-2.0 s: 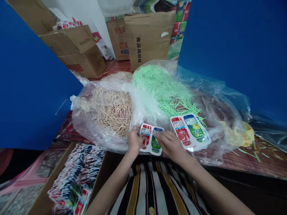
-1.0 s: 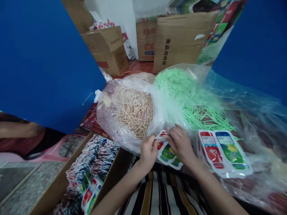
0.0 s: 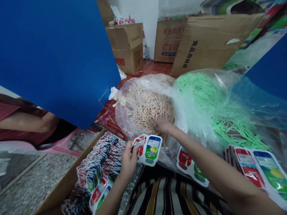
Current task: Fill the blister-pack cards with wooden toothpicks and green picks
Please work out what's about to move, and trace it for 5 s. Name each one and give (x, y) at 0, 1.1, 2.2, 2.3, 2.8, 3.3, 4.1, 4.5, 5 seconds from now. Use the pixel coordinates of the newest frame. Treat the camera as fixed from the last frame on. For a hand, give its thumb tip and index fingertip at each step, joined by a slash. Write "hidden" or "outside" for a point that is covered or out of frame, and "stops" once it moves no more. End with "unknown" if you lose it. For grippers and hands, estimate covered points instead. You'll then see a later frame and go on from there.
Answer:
red and green twin pouch: (147, 149) (155, 151) (155, 152) (155, 151) (157, 149) (162, 151) (155, 152) (156, 151) (160, 148)
bunch of wooden toothpicks: hidden hidden hidden hidden (164, 118) (164, 123) (153, 130) (155, 129) hidden
left hand: (138, 145)/(138, 147) (145, 141)/(146, 143) (146, 142)/(147, 145) (146, 142)/(147, 145) (148, 139)/(149, 142) (153, 139)/(154, 142) (147, 142)/(147, 144) (149, 141)/(149, 142) (153, 142)/(152, 141)
right hand: (155, 127)/(154, 123) (156, 120)/(158, 121) (156, 119)/(159, 121) (156, 119)/(159, 122) (158, 117)/(160, 119) (159, 126)/(161, 126) (158, 124)/(154, 125) (163, 118)/(163, 107) (160, 141)/(152, 129)

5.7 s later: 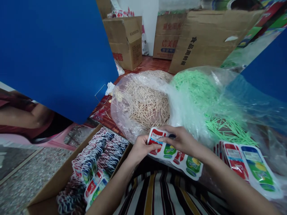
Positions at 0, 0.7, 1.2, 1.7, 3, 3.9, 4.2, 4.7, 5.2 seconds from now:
red and green twin pouch: (163, 145) (171, 147) (177, 154) (177, 159) (182, 164) (184, 153) (197, 153) (199, 149) (210, 153)
bunch of wooden toothpicks: hidden (168, 151) (173, 159) (173, 161) hidden hidden hidden hidden hidden
left hand: (161, 146)/(159, 142) (165, 146)/(168, 145) (163, 152)/(171, 153) (163, 156)/(171, 156) (182, 165)/(176, 157) (180, 152)/(177, 146) (202, 153)/(195, 148) (206, 147)/(198, 147) (217, 150)/(207, 147)
right hand: (161, 139)/(157, 132) (183, 154)/(175, 150) (193, 165)/(180, 159) (190, 166)/(178, 160) (179, 156)/(179, 152) (196, 151)/(192, 152) (207, 149)/(209, 154) (236, 132)/(244, 131) (230, 134)/(232, 132)

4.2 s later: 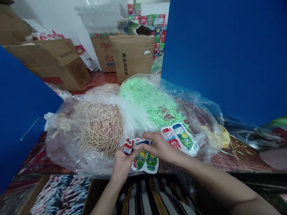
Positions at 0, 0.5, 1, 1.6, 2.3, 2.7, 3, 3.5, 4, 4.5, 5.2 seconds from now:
red and green twin pouch: (136, 152) (142, 146) (150, 144) (147, 141) (156, 138) (155, 137) (152, 137) (149, 139) (149, 139) (154, 141) (153, 146)
bunch of green picks: hidden hidden hidden hidden (168, 112) (163, 117) (156, 127) hidden hidden hidden hidden
left hand: (141, 150)/(138, 146) (145, 142)/(143, 143) (152, 140)/(149, 140) (150, 137)/(148, 137) (157, 133)/(156, 133) (156, 132)/(155, 132) (153, 134)/(151, 135) (151, 137)/(148, 138) (150, 137)/(148, 138) (154, 137)/(153, 137) (152, 141)/(151, 142)
right hand: (137, 146)/(143, 148) (171, 116)/(175, 113) (170, 118)/(170, 116) (167, 112)/(170, 116) (167, 114)/(163, 115) (164, 116)/(161, 114) (166, 109)/(161, 110) (160, 120)/(163, 120) (164, 117)/(166, 118) (160, 123)/(162, 105) (161, 143)/(154, 133)

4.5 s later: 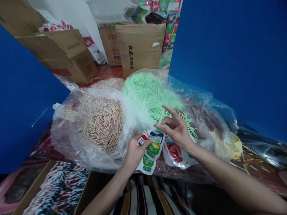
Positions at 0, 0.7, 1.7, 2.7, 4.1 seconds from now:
red and green twin pouch: (152, 143) (149, 149) (154, 152) (178, 143) (185, 168)
stack of filled twin pouches: (179, 152) (179, 152) (179, 152) (179, 152) (183, 162)
left hand: (152, 139)/(151, 139) (149, 143)/(148, 144) (152, 151)/(150, 147) (178, 145)/(173, 142) (183, 173)/(167, 147)
right hand: (159, 126)/(163, 106) (157, 148)/(151, 136) (162, 157)/(161, 146) (182, 142)/(186, 134) (193, 171)/(189, 147)

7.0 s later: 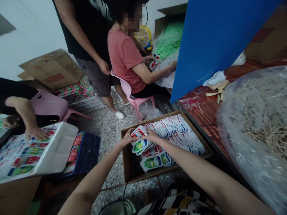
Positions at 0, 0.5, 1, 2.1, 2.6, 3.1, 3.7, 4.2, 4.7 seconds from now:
stack of filled twin pouches: (141, 140) (144, 137) (148, 137) (148, 136) (154, 142) (164, 152) stops
left hand: (140, 139)/(136, 130) (141, 134)/(139, 133) (139, 135)/(136, 134) (143, 131)/(139, 129) unknown
right hand: (141, 138)/(144, 135) (143, 135)/(147, 131) (161, 139)/(158, 138) (185, 162)/(179, 161) (202, 182)/(193, 180) unknown

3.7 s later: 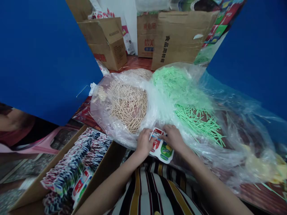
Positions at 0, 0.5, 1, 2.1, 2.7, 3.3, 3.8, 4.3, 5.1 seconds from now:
red and green twin pouch: (161, 146) (163, 144) (162, 145) (160, 145) (169, 142) (172, 144) (173, 141) (176, 141) (178, 134)
bunch of green picks: hidden hidden hidden hidden hidden hidden (197, 116) (208, 107) (185, 109)
left hand: (155, 137)/(154, 132) (158, 135)/(154, 130) (156, 131)/(154, 135) (154, 131)/(154, 134) (166, 129)/(163, 134) (173, 129)/(169, 133) (173, 127)/(169, 131) (175, 127)/(171, 132) (177, 123)/(176, 125)
right hand: (161, 134)/(163, 132) (163, 130)/(163, 132) (164, 131)/(161, 129) (171, 121)/(168, 123) (183, 115)/(185, 115) (194, 115)/(196, 119) (194, 112)/(199, 117) (206, 104)/(199, 110) (189, 108)/(187, 106)

